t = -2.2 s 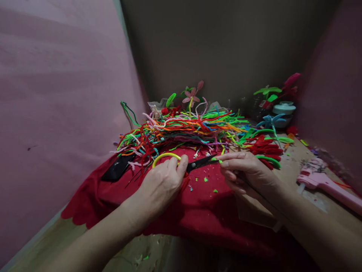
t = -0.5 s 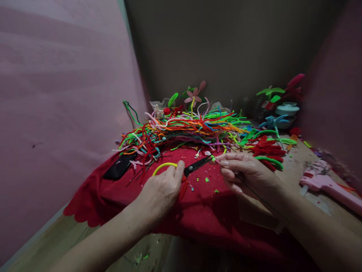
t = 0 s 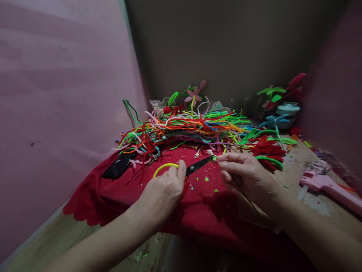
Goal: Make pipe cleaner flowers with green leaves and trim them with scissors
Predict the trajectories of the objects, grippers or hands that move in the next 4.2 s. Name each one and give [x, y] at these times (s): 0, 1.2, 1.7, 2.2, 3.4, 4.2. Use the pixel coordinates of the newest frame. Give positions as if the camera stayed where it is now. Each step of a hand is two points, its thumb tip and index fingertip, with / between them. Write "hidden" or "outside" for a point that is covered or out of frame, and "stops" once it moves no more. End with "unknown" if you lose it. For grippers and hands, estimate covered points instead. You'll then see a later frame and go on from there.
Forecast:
scissors with yellow and red handles: [189, 170] [196, 163] [199, 158] [188, 153] [197, 157] [199, 148]
thin wire flower stem with pink stamens and green wrap: [232, 179] [230, 166] [225, 162] [224, 152] [231, 160] [241, 159]
left hand: [170, 180]/[182, 163] [190, 167]/[193, 162] [198, 147]/[196, 149] [230, 157]/[224, 161] [191, 158]/[189, 158] [189, 155]/[191, 154]
right hand: [220, 164]/[216, 162] [229, 150]/[229, 147] [228, 148]/[228, 150] [229, 146]/[227, 147] [226, 148]/[226, 145] [229, 151]/[228, 146]

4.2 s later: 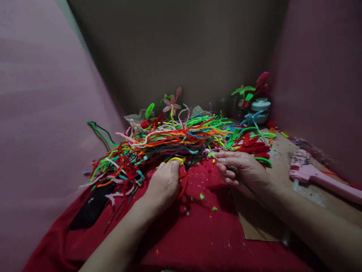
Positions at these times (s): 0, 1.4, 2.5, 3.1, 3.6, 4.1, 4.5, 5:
scissors with yellow and red handles: [187, 163] [193, 174] [194, 171] [197, 172] [198, 174] [200, 177] [200, 179] [201, 181]
thin wire flower stem with pink stamens and green wrap: [234, 171] [231, 180] [221, 176] [216, 181] [215, 181] [211, 178] [210, 176] [214, 170]
left hand: [178, 174]/[181, 171] [181, 181]/[183, 181] [184, 182]/[186, 181] [185, 184]/[186, 185] [185, 186]/[187, 187] [187, 192]/[188, 192] [187, 195]/[190, 193] [190, 198]/[191, 193]
right hand: [220, 163]/[217, 157] [218, 174]/[217, 167] [217, 163]/[218, 160] [215, 165]/[219, 163] [215, 166]/[219, 164] [212, 167]/[218, 164] [211, 169]/[216, 166] [215, 166]/[218, 162]

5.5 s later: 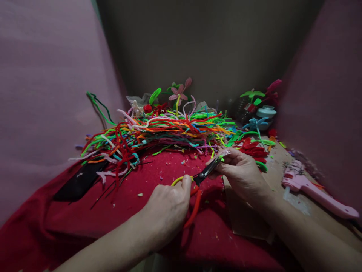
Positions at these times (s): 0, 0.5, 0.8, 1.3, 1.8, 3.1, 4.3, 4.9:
scissors with yellow and red handles: [198, 179] [196, 183] [196, 185] [194, 184] [191, 185] [182, 180] [181, 196] [182, 199]
thin wire flower stem with pink stamens and green wrap: [214, 165] [210, 170] [210, 172] [213, 170] [220, 173] [228, 178] [246, 191] [245, 193]
left hand: [181, 194]/[185, 191] [176, 197]/[182, 197] [174, 200]/[180, 199] [171, 197]/[178, 196] [165, 200]/[173, 200] [162, 190]/[164, 192] [158, 204]/[163, 205] [158, 207]/[164, 202]
right hand: [213, 165]/[217, 162] [211, 172]/[214, 168] [211, 172]/[214, 166] [210, 174]/[212, 169] [212, 170]/[213, 167] [214, 170]/[213, 172] [222, 188]/[218, 190] [225, 193]/[219, 195]

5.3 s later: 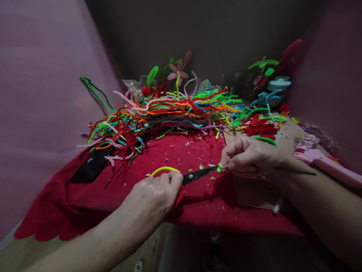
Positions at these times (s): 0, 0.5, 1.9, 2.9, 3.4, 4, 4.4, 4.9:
left hand: [163, 185]/[170, 183] [163, 182]/[167, 182] [167, 182]/[170, 181] [163, 187]/[172, 184] [163, 189]/[172, 186] [166, 188]/[172, 187] [160, 179]/[166, 177] [160, 179]/[166, 178]

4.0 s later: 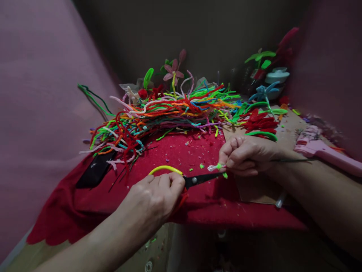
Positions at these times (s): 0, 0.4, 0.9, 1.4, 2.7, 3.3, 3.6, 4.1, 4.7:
scissors with yellow and red handles: [190, 182] [184, 174] [185, 174] [186, 177] [164, 147] [164, 147] [164, 147] [164, 147] [179, 147]
thin wire flower stem with pink stamens and green wrap: [249, 162] [250, 160] [251, 161] [253, 162] [237, 153] [227, 151] [226, 146] [224, 148] [238, 152]
left hand: [167, 189]/[173, 187] [160, 180]/[167, 178] [160, 180]/[166, 179] [160, 183]/[167, 181] [194, 143]/[195, 142] [216, 127]/[214, 129] [213, 126]/[215, 128] [212, 130]/[209, 132] [175, 155]/[173, 153]
right hand: [230, 165]/[224, 169] [225, 161]/[219, 164] [228, 163]/[223, 167] [230, 166]/[226, 170] [217, 137]/[222, 145] [216, 135]/[223, 148] [215, 138]/[222, 149] [214, 139]/[219, 150] [217, 138]/[214, 141]

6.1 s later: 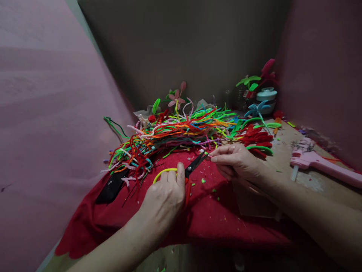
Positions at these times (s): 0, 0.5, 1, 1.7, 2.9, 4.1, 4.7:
scissors with yellow and red handles: [188, 171] [189, 172] [191, 170] [192, 170] stops
thin wire flower stem with pink stamens and green wrap: [231, 168] [231, 170] [228, 169] [224, 169] [219, 172] stops
left hand: [169, 184]/[179, 168] [171, 186]/[181, 169] [173, 183]/[182, 165] [176, 184]/[184, 166] [182, 184]/[187, 164] [179, 185]/[185, 163] [179, 184]/[185, 162]

